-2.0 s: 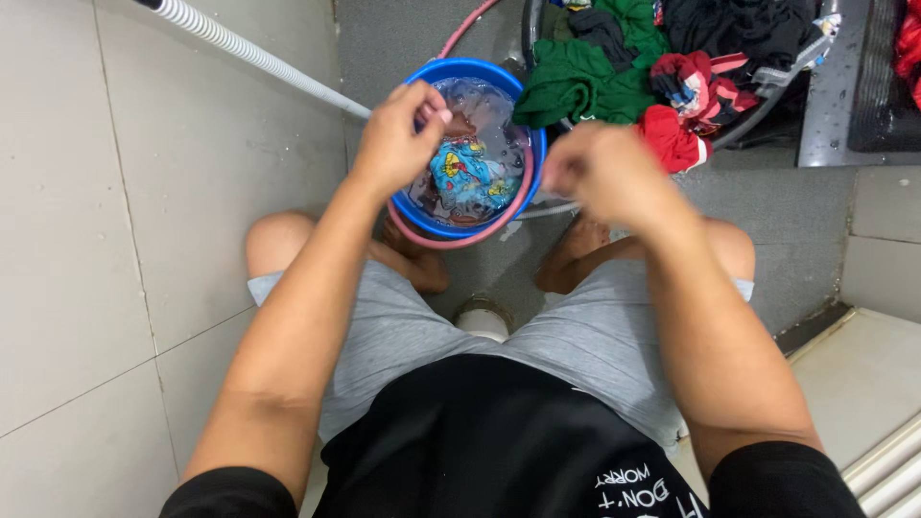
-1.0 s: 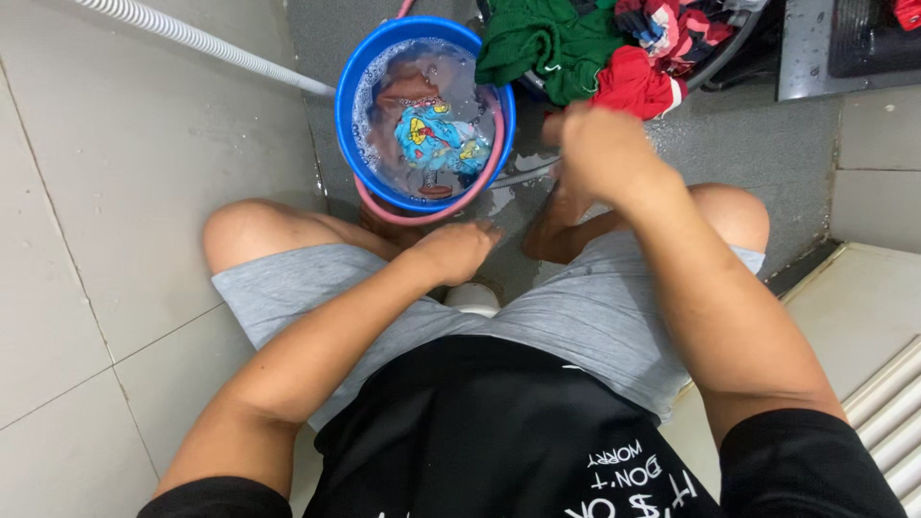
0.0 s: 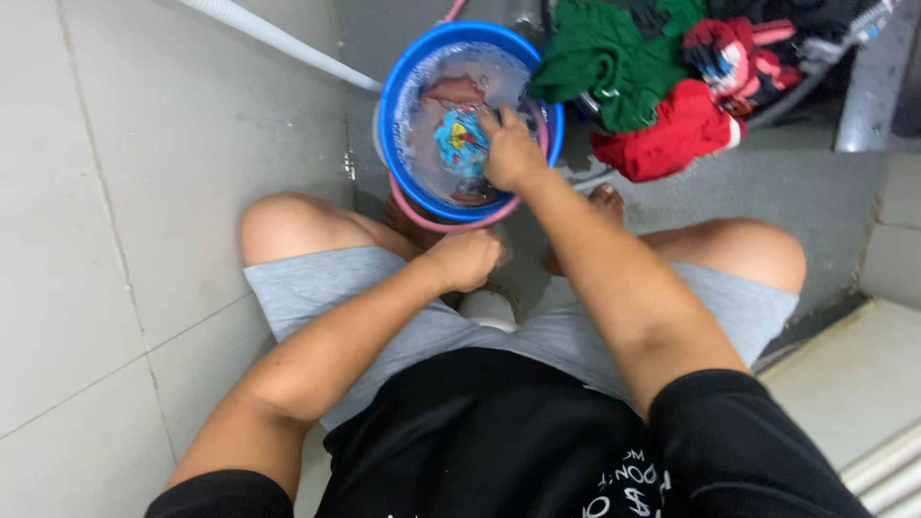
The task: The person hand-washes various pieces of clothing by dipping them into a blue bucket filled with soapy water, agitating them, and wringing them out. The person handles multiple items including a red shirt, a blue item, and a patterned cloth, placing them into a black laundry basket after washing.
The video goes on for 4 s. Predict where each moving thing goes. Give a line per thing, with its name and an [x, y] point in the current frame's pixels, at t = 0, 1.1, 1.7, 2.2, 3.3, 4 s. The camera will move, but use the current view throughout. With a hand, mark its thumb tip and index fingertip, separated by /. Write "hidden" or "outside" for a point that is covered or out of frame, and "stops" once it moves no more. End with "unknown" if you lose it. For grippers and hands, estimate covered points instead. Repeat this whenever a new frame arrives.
light blue patterned cloth: [463, 141] [476, 131] [509, 90] [544, 88] [509, 158] hidden
brown garment: [453, 94] [453, 94] [453, 94] [453, 94] [453, 94] [468, 126]
left hand: [491, 273]/[491, 257] [464, 176]/[470, 159] [492, 126]/[482, 82] [529, 110]/[509, 42] [523, 237]/[524, 233] [436, 192]/[446, 176]
right hand: [491, 165]/[481, 121] [495, 174]/[491, 160] [561, 73]/[567, 59] [545, 106]/[556, 66] [489, 155]/[492, 157] [871, 28]/outside

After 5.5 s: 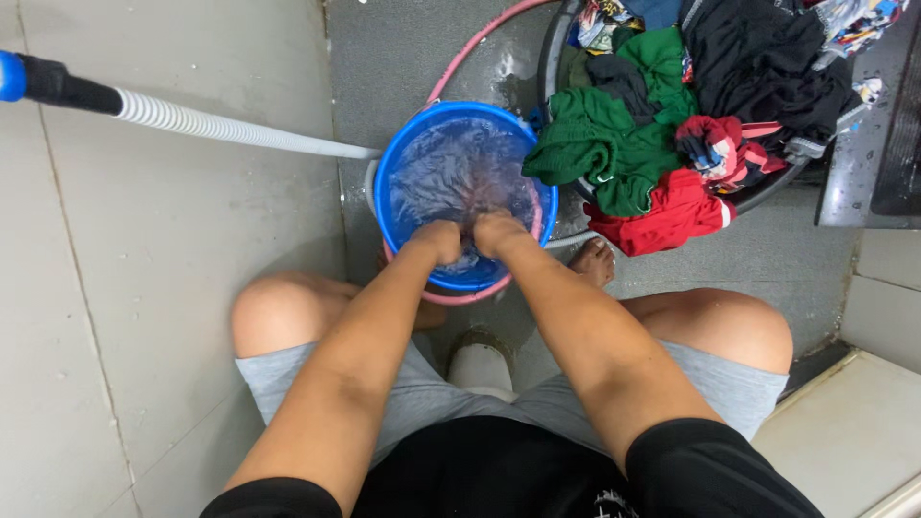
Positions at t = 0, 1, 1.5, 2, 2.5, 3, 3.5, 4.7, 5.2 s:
brown garment: [472, 216] [559, 145] [534, 156] [561, 163] [523, 224] [710, 172] outside stops
left hand: [457, 243]/[460, 230] [568, 174]/[544, 133] [501, 163]/[485, 115] [576, 284]/[608, 285] [542, 302]/[558, 283] [560, 203]/[555, 160] [461, 198]/[450, 173] [471, 244]/[467, 239] [505, 301]/[516, 270]
right hand: [485, 233]/[480, 224] [539, 217]/[584, 139] [570, 172]/[612, 110] [585, 130]/[550, 172] [494, 223]/[496, 203] [850, 184]/[786, 167] [854, 179]/[820, 158] [519, 223]/[521, 186] [499, 216]/[497, 196]

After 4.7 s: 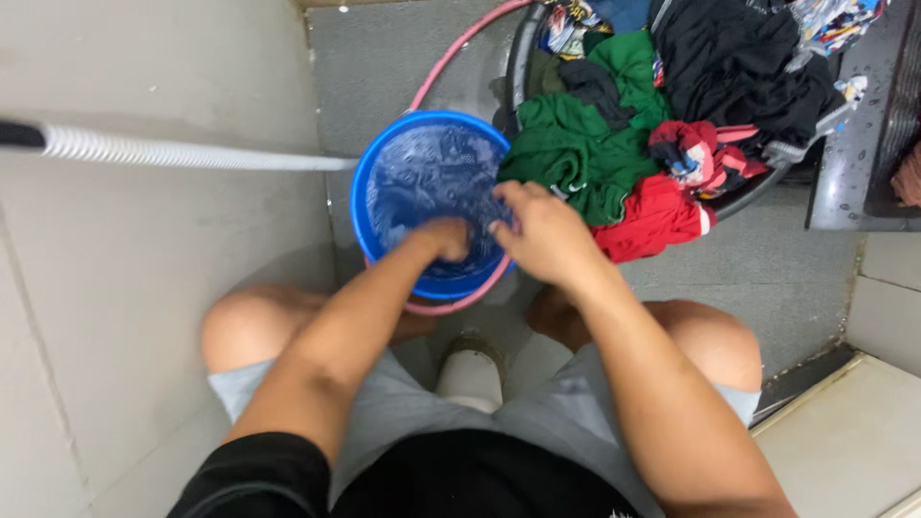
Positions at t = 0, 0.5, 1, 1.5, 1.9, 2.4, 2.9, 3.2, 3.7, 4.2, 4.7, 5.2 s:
gray garment: hidden [475, 259] [465, 170] [531, 175] [462, 211] [480, 221] [694, 172] [799, 160] outside stops
green garment: [583, 147] [583, 147] [583, 147] [583, 147] [583, 147] [583, 147] [583, 147] [583, 147] [589, 137] [494, 159] [458, 173] [468, 157]
red garment: [655, 219] [655, 219] [655, 219] [655, 219] [655, 219] [655, 219] [655, 219] [655, 219] [680, 212] [656, 244] [511, 235] [525, 253]
left hand: [461, 250]/[457, 244] [462, 310]/[473, 280] [431, 204]/[401, 156] [474, 221]/[432, 140] [413, 162]/[406, 150] [519, 345]/[526, 334] [508, 281]/[551, 269] [430, 223]/[438, 180] [539, 187]/[544, 103] [432, 162]/[432, 125] [453, 252]/[445, 194] [498, 234]/[492, 218]
right hand: [496, 230]/[498, 194] [475, 224]/[473, 205] [515, 176]/[527, 136] [592, 154]/[559, 132] [486, 248]/[472, 199] [468, 225]/[460, 229] [766, 152]/[746, 148] outside [580, 198]/[596, 148] [505, 165]/[528, 149] [516, 193]/[530, 141] [614, 140]/[648, 107]

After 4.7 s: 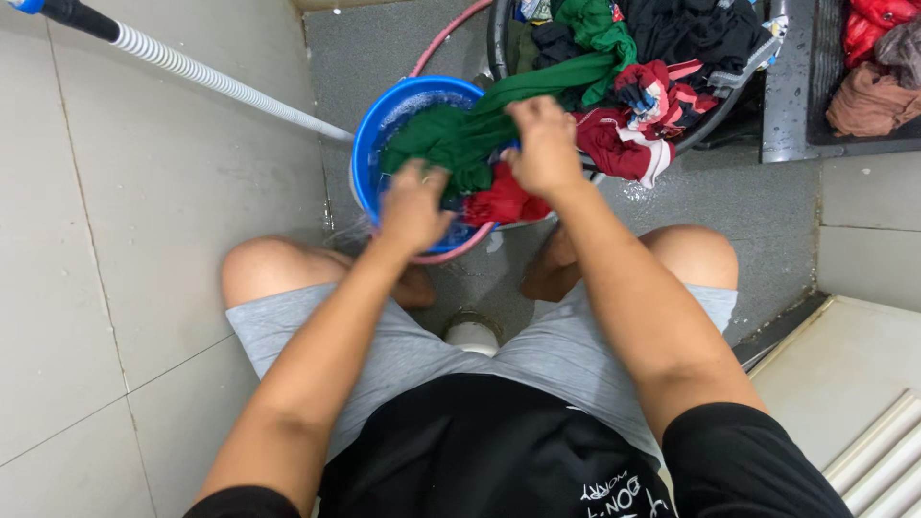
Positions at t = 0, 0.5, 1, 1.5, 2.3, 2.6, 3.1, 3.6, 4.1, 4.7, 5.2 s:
green garment: [453, 140] [461, 136] [540, 97] [561, 67] [510, 102] [483, 111] [470, 169] hidden hidden hidden hidden
red garment: [504, 199] [517, 203] [441, 138] [427, 109] [427, 109] [427, 109] [427, 109] [427, 164] [413, 157] hidden hidden
bunch of black and multicolored clothes: [684, 50] [684, 50] [696, 57] [515, 91] [459, 165] [450, 208] [447, 190] [449, 230] [457, 220] hidden hidden
bunch of navy, charcoal and printed clothes: hidden hidden hidden hidden [598, 34] [598, 34] [598, 34] [598, 34] [596, 31] [459, 118] [433, 151]
left hand: [453, 219]/[442, 166] [492, 194]/[485, 182] [419, 176]/[404, 146] [446, 177]/[412, 111] [454, 185]/[443, 146] [429, 129]/[406, 93] [462, 225]/[463, 154] [449, 237]/[454, 195] [460, 199]/[451, 173] [468, 120]/[409, 58] [447, 239]/[448, 148]
right hand: [505, 156]/[513, 106] [584, 106]/[608, 73] [610, 101]/[652, 30] [558, 84]/[568, 53] [529, 99]/[545, 82] [479, 175]/[468, 146] [588, 79]/[631, 17] [586, 82]/outside [614, 66]/[636, 38] [505, 145]/[522, 121] [482, 204]/[470, 153]

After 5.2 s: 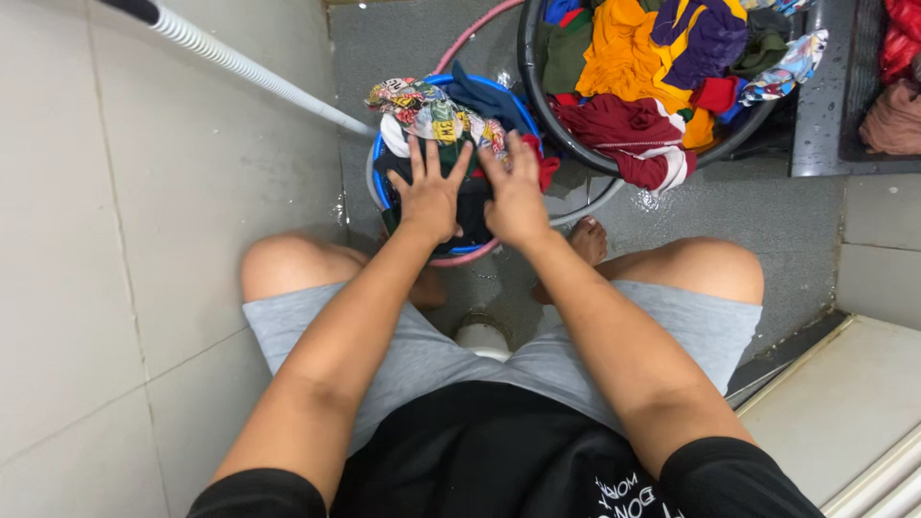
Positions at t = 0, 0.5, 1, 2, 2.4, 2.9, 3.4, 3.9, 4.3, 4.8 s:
bunch of navy, charcoal and printed clothes: [453, 144] [456, 129] [453, 162] [435, 200] [440, 169] [459, 168] hidden hidden hidden hidden
orange and purple garment: [655, 55] [655, 55] [655, 55] [645, 53] [666, 46] [668, 41] [444, 156] [436, 149] [428, 164] [404, 151]
olive green garment: [566, 55] [566, 55] [566, 55] [566, 55] [566, 55] [566, 55] [596, 30] [563, 38] [579, 88] [484, 150]
blue and red garment: [564, 11] [564, 11] [564, 11] [564, 11] [564, 11] [564, 11] [557, 106] [546, 120] [499, 147] [612, 85]
left hand: [460, 233]/[467, 141] [457, 182]/[465, 149] [434, 201]/[442, 166] [435, 249]/[434, 243] [459, 205]/[458, 177] [518, 137]/[486, 56] [422, 162]/[397, 112] [486, 221]/[494, 173] [471, 201]/[475, 176] [456, 175]/[432, 162]
right hand: [497, 200]/[488, 147] [466, 193]/[472, 142] [472, 183]/[469, 156] [603, 111]/[660, 37] [660, 73]/[693, 31] [656, 57]/outside [445, 218]/[458, 152] [594, 85]/[655, 1] [540, 174]/[539, 145] [455, 199]/[467, 179]

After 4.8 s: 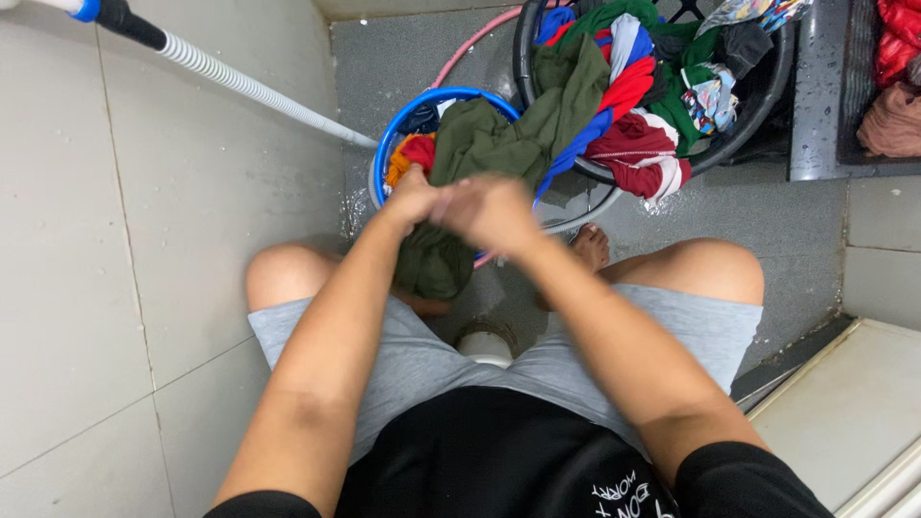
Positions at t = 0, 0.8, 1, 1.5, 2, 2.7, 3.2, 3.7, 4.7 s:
olive green garment: [482, 158] [490, 152] [464, 173] [460, 211] [435, 183] [445, 202] [404, 161] [389, 172] [387, 165]
blue and red garment: [604, 94] [568, 79] [543, 94] [507, 114] [498, 115] [456, 89] [478, 150] [497, 184] [476, 148]
maroon and white garment: [640, 152] [640, 152] [640, 152] [640, 152] [640, 152] [632, 155] [625, 157] [625, 167] [612, 146]
green and light gray garment: [673, 94] [673, 94] [673, 94] [673, 94] [673, 94] [673, 94] [673, 94] [610, 115] [602, 84]
left hand: [456, 183]/[432, 172] [489, 212]/[472, 120] [495, 201]/[487, 147] [444, 222]/[447, 185] [431, 202]/[415, 150] [426, 197]/[404, 132] [399, 194]/[396, 151] [504, 128]/[493, 85] [429, 233]/[437, 187]
right hand: [456, 206]/[467, 187] [511, 168]/[515, 143] [476, 217]/[474, 192] [528, 111]/[586, 47] [517, 144]/[526, 113] [511, 61]/[514, 37] [533, 178]/[544, 121] [572, 153]/[585, 128] [478, 246]/[452, 167]

